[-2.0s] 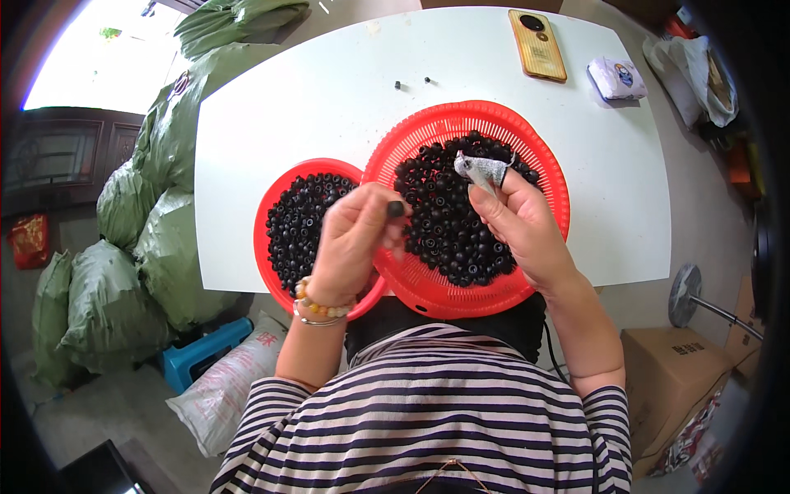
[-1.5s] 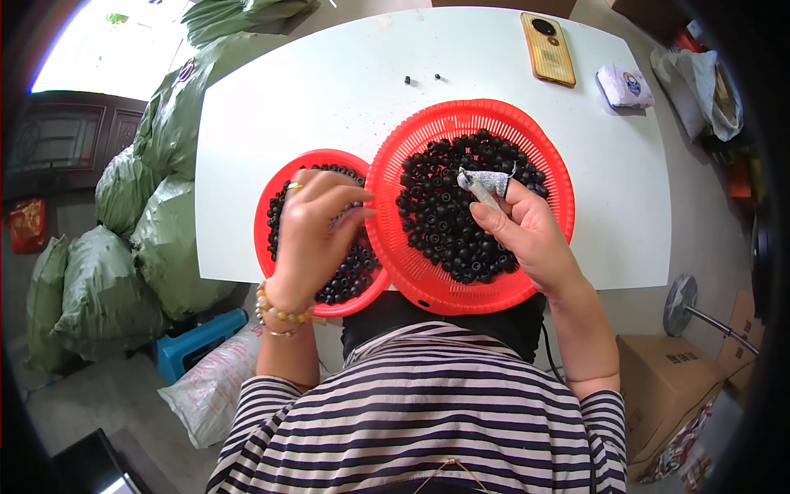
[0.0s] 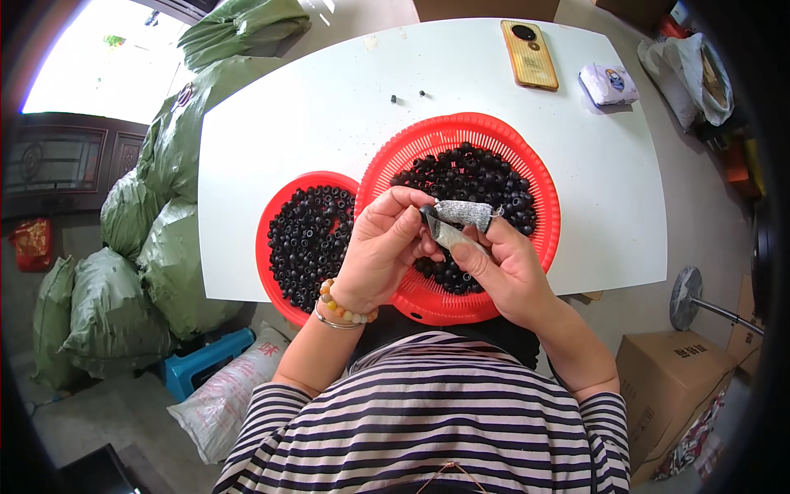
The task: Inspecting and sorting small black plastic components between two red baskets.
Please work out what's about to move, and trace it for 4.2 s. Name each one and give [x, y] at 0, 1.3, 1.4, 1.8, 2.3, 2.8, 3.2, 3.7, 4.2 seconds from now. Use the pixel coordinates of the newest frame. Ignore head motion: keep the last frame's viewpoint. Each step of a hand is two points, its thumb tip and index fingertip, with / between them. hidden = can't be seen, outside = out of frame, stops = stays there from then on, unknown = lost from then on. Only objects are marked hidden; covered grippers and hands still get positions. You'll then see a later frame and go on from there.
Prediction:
small trimming knife with wrapped handle: [452, 236] [456, 236] [450, 236] [450, 236] [454, 232] [457, 190] [481, 195] [484, 196] [495, 205]
small black plastic cap: [428, 215] [417, 210] [419, 213] [423, 219] [429, 223] [434, 226] [322, 226] hidden hidden
left hand: [411, 208]/[428, 199] [395, 197]/[423, 210] [397, 197]/[426, 211] [401, 199]/[428, 214] [414, 203]/[434, 218] [413, 205]/[435, 228] [312, 216]/[324, 224] [399, 249]/[406, 248] [410, 242]/[415, 239]
right hand: [462, 249]/[446, 223] [463, 248]/[455, 218] [459, 250]/[449, 219] [458, 249]/[445, 221] [464, 237]/[446, 213] [458, 200]/[447, 185] [479, 204]/[469, 192] [488, 209]/[478, 194] [497, 217]/[486, 205]

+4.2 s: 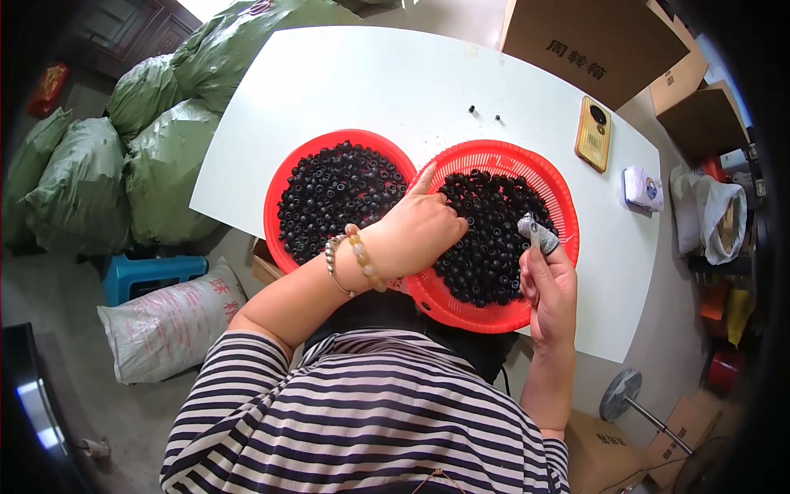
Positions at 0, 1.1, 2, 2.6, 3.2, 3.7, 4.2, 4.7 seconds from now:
small trimming knife with wrapped handle: [535, 238] [474, 285] [485, 277] [499, 256] [501, 233] stops
small black plastic cap: hidden [464, 258] [477, 249] [491, 229] [494, 211] [486, 196] [486, 209] [487, 214]
left hand: [440, 237]/[445, 236] [456, 257]/[475, 244] [465, 246]/[481, 238] [478, 226]/[491, 217] [486, 212]/[496, 201] [475, 187]/[493, 189] [476, 195]/[494, 201] [476, 198]/[493, 203]
right hand: [533, 249]/[524, 235] [473, 302]/[477, 263] [483, 293]/[488, 255] [498, 273]/[500, 240] [505, 246]/[503, 220] [512, 246]/[511, 214] [506, 248]/[504, 217] [508, 245]/[502, 217]

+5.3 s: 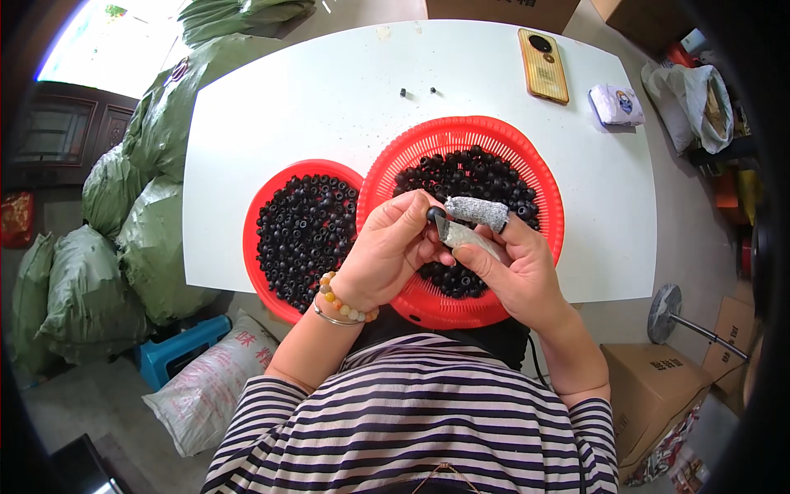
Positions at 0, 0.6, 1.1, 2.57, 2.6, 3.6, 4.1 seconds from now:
small trimming knife with wrapped handle: [462, 236] [469, 238] [469, 244] [467, 215] [471, 212] [500, 217] [506, 219]
left hand: [415, 194]/[440, 212] [425, 197]/[445, 214] [423, 198]/[443, 215] [421, 193]/[443, 221] [421, 192]/[443, 223] [328, 204]/[337, 230] [423, 246]/[433, 237]
right hand: [464, 253]/[457, 216] [472, 250]/[460, 215] [473, 256]/[459, 221] [480, 229]/[465, 212] [481, 227]/[466, 210] [487, 225]/[479, 209] [494, 227]/[488, 209]

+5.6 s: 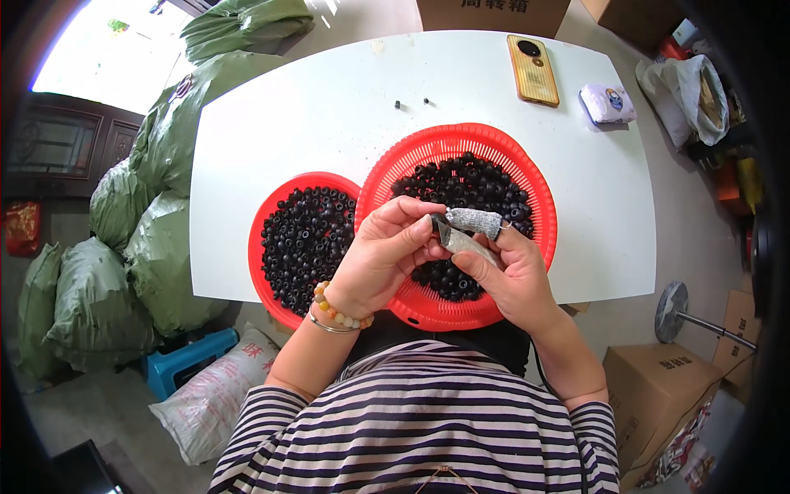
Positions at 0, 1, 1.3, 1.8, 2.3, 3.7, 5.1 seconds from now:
small trimming knife with wrapped handle: [462, 243] [451, 230] [455, 242] [452, 244] [451, 230] [450, 233] [453, 242]
left hand: [424, 221]/[438, 207] [426, 220]/[431, 212] [405, 206]/[417, 207] [408, 211]/[419, 213] [408, 204]/[425, 211] stops
right hand: [463, 258]/[456, 224] [459, 243]/[448, 221] [458, 255]/[449, 222] [456, 256]/[444, 226] [460, 241]/[449, 219] [457, 247]/[444, 220] [455, 254]/[443, 220]

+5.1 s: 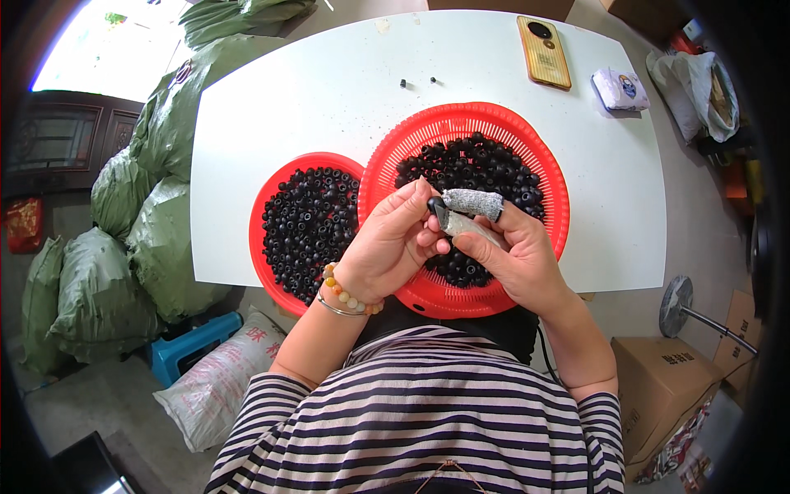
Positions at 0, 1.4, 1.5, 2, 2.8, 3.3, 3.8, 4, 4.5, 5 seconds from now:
small trimming knife with wrapped handle: [463, 226] [461, 222] [462, 222] [462, 209] [457, 215] [502, 220] [523, 231] [521, 232] [527, 235] [496, 249]
left hand: [418, 184]/[433, 198] [425, 204]/[433, 188] [425, 205]/[431, 189] [428, 204]/[437, 188] [431, 229]/[436, 217] [313, 229]/[314, 228] [425, 229]/[424, 224] [427, 232]/[429, 226] [463, 231]/[462, 229] [463, 284]/[477, 266]
right hand: [464, 239]/[452, 203] [463, 235]/[454, 205] [463, 234]/[454, 205] [475, 214]/[458, 200] [455, 223]/[444, 197] [497, 235]/[491, 212] [517, 246]/[511, 229] [515, 247]/[510, 229] [517, 249]/[515, 229] [494, 261]/[491, 240]

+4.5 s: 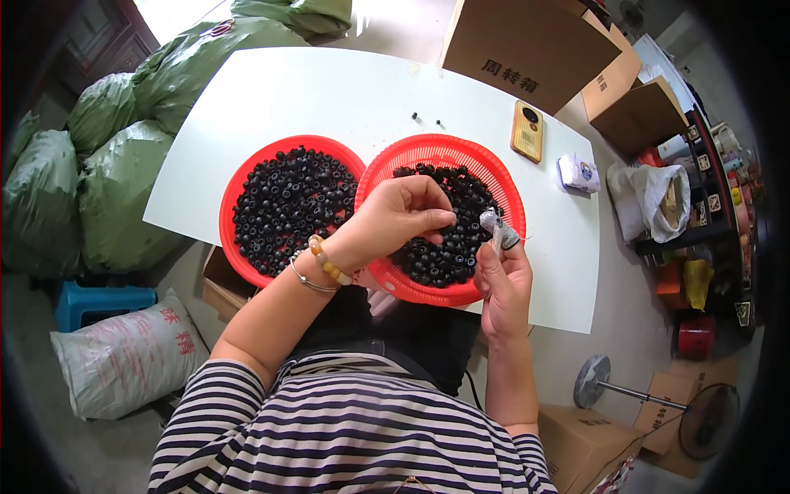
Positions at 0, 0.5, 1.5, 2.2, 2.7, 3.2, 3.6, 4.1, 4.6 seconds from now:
small trimming knife with wrapped handle: [497, 238] [473, 241] [438, 240] [438, 224] [438, 229] [444, 231] [446, 231] [446, 232] [456, 214]
left hand: [450, 222]/[448, 222] [447, 257]/[458, 248] [417, 211]/[425, 202] [411, 194]/[423, 192] [409, 190]/[425, 199] [415, 197]/[428, 207] [417, 198]/[428, 209] [419, 200]/[428, 210] [420, 192]/[432, 210]
right hand: [489, 245]/[487, 235] [471, 249]/[468, 237] [442, 254]/[441, 223] [444, 238]/[438, 215] [442, 243]/[440, 213] [450, 242]/[444, 217] [453, 243]/[446, 217] [454, 242]/[446, 216] [464, 228]/[455, 210]

